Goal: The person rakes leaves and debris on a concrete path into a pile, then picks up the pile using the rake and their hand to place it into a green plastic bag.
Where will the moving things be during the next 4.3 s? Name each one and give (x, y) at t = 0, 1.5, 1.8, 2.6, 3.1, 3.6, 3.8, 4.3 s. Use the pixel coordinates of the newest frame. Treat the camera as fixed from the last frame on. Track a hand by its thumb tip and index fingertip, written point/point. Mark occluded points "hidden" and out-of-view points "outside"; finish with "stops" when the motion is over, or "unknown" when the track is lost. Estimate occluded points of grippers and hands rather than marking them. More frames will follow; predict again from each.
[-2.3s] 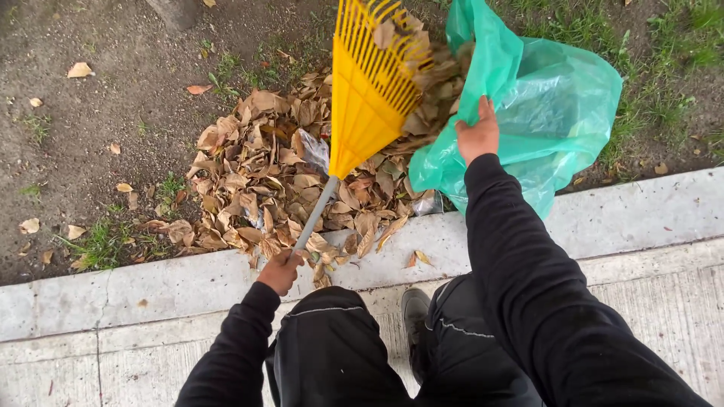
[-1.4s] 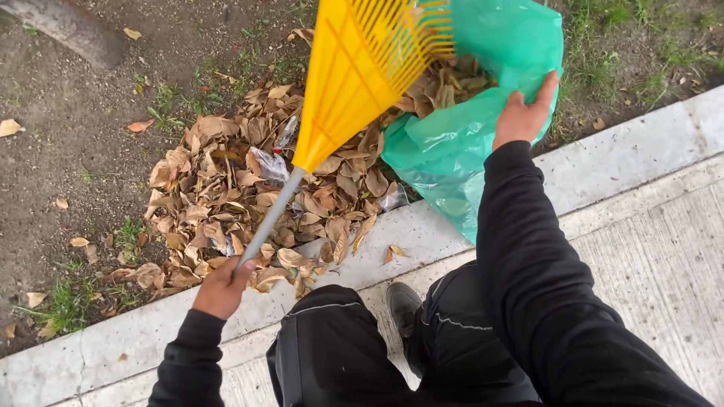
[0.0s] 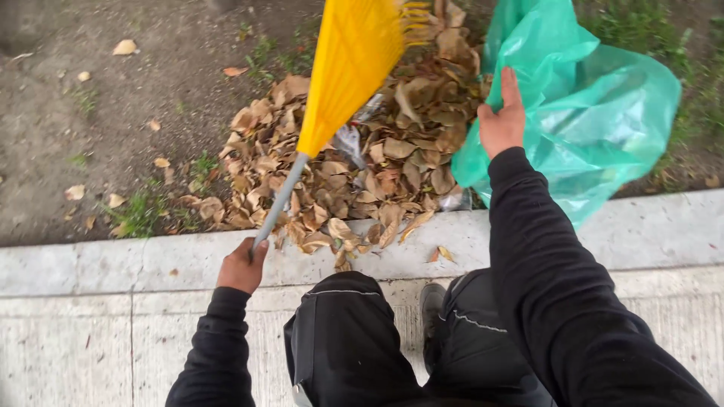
yellow leaf rake with grey handle: (339, 85) (261, 196) (305, 178) (259, 166) (352, 138) (306, 153) (345, 149) (447, 150)
green plastic bag: (571, 113) (560, 144) (551, 152) (559, 144) (578, 142) (577, 139) (580, 146) (602, 158)
pile of dry brown leaves: (356, 158) (376, 157) (388, 155) (381, 142) (416, 131) (401, 129) (414, 133) (527, 99)
crumpled greyish-white wrapper: (348, 144) (348, 144) (376, 155) hidden hidden (397, 141) (417, 132) (418, 157)
left hand: (267, 245)/(261, 250) (323, 316)/(325, 326) (323, 332)/(321, 342) (319, 277)/(319, 286) (345, 289)/(338, 293) (338, 278)/(335, 287) (363, 278)/(362, 287) (402, 285)/(401, 295)
right hand: (487, 109)/(508, 67) (488, 175)/(521, 144) (486, 170)/(519, 137) (508, 169)/(541, 134) (505, 172)/(535, 136) (502, 179)/(523, 152) (512, 173)/(535, 147) (533, 168)/(574, 135)

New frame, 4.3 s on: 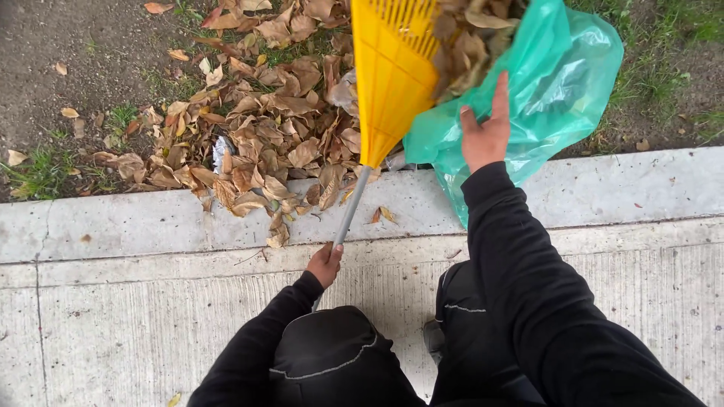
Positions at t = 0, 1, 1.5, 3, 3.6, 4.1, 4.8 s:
yellow leaf rake with grey handle: (387, 99) (439, 76) outside (416, 124) (379, 105) (378, 119) (351, 109)
green plastic bag: (532, 96) hidden hidden (511, 48) (511, 55) (521, 56) (536, 56)
pile of dry brown leaves: (469, 45) outside outside hidden hidden hidden hidden
left hand: (339, 244)/(338, 256) (333, 241)/(326, 242) (374, 193)/(358, 194) (289, 303)/(278, 305) (275, 299)/(263, 305) (262, 311)/(254, 312) (243, 302)/(232, 301)

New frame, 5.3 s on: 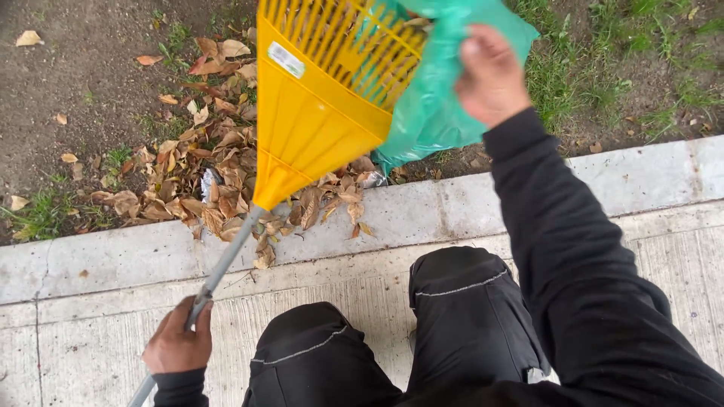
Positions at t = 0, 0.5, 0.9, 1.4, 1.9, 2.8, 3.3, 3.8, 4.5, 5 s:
yellow leaf rake with grey handle: (308, 136) (331, 151) (334, 151) (367, 147) (352, 158) (342, 154) (351, 161) (343, 162) (316, 165) (274, 157)
green plastic bag: (447, 79) (456, 77) (457, 77) (488, 83) (464, 102) hidden hidden (455, 101) (452, 91) (457, 97)
left hand: (209, 303)/(192, 298) (210, 301)/(196, 293) (278, 191)/(272, 200) (328, 152)/(310, 164) (319, 169)/(302, 182) (309, 164)/(294, 181) (317, 166)/(299, 176) (307, 166)/(292, 177) (277, 167)/(265, 183) (237, 171)/(229, 189)
right hand: (467, 46)/(468, 29) (450, 46)/(476, 27) (470, 40)/(490, 11) (465, 91)/(488, 49) (446, 34)/(454, 13) unknown

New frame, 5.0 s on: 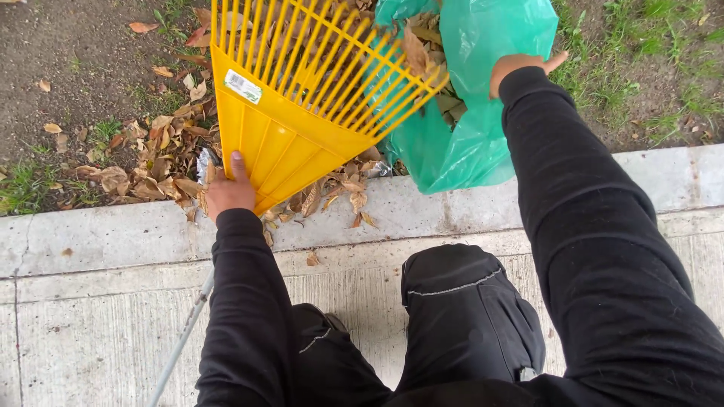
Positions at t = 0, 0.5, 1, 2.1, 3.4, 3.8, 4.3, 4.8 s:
yellow leaf rake with grey handle: (277, 141) (281, 149) (284, 134) (319, 160) (279, 139) (268, 136) (293, 125) (284, 131)
green plastic bag: (469, 90) (474, 101) (468, 82) (470, 97) (444, 101) (452, 98) (481, 95) (514, 91)
pile of dry brown leaves: (436, 62) (436, 62) (436, 62) (436, 62) (436, 62) (436, 62) (470, 58) (505, 53)
left hand: (238, 154)/(227, 172) (239, 158)/(232, 181) (237, 136)/(234, 161) (275, 158)/(259, 183) (242, 148)/(230, 166) (231, 148)/(220, 168) (252, 136)/(243, 157) (235, 137)/(225, 157)
right hand: (492, 94)/(510, 77) (380, 162)/(384, 154) (348, 125)/(343, 98) (435, 93)/(437, 71) (450, 79)/(458, 72) (500, 107)/(511, 111) unknown

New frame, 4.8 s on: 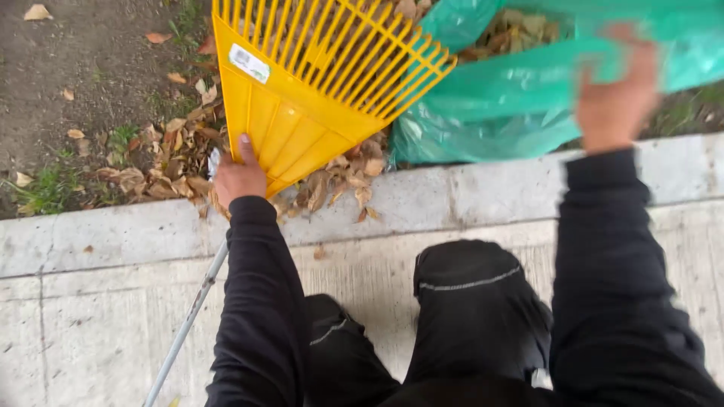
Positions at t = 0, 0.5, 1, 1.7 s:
yellow leaf rake with grey handle: (288, 124) (267, 112) (255, 107) (279, 231)
green plastic bag: (520, 74) (526, 79) (497, 96) (497, 96)
pile of dry brown leaves: (509, 34) (490, 72) stops
left hand: (241, 133)/(233, 153) (226, 129)/(221, 151) (215, 134)/(203, 162) (241, 240)/(216, 233)
right hand: (612, 54)/(648, 34) (426, 157)/(447, 143) (454, 77)/(462, 53) (391, 228)/(377, 210)

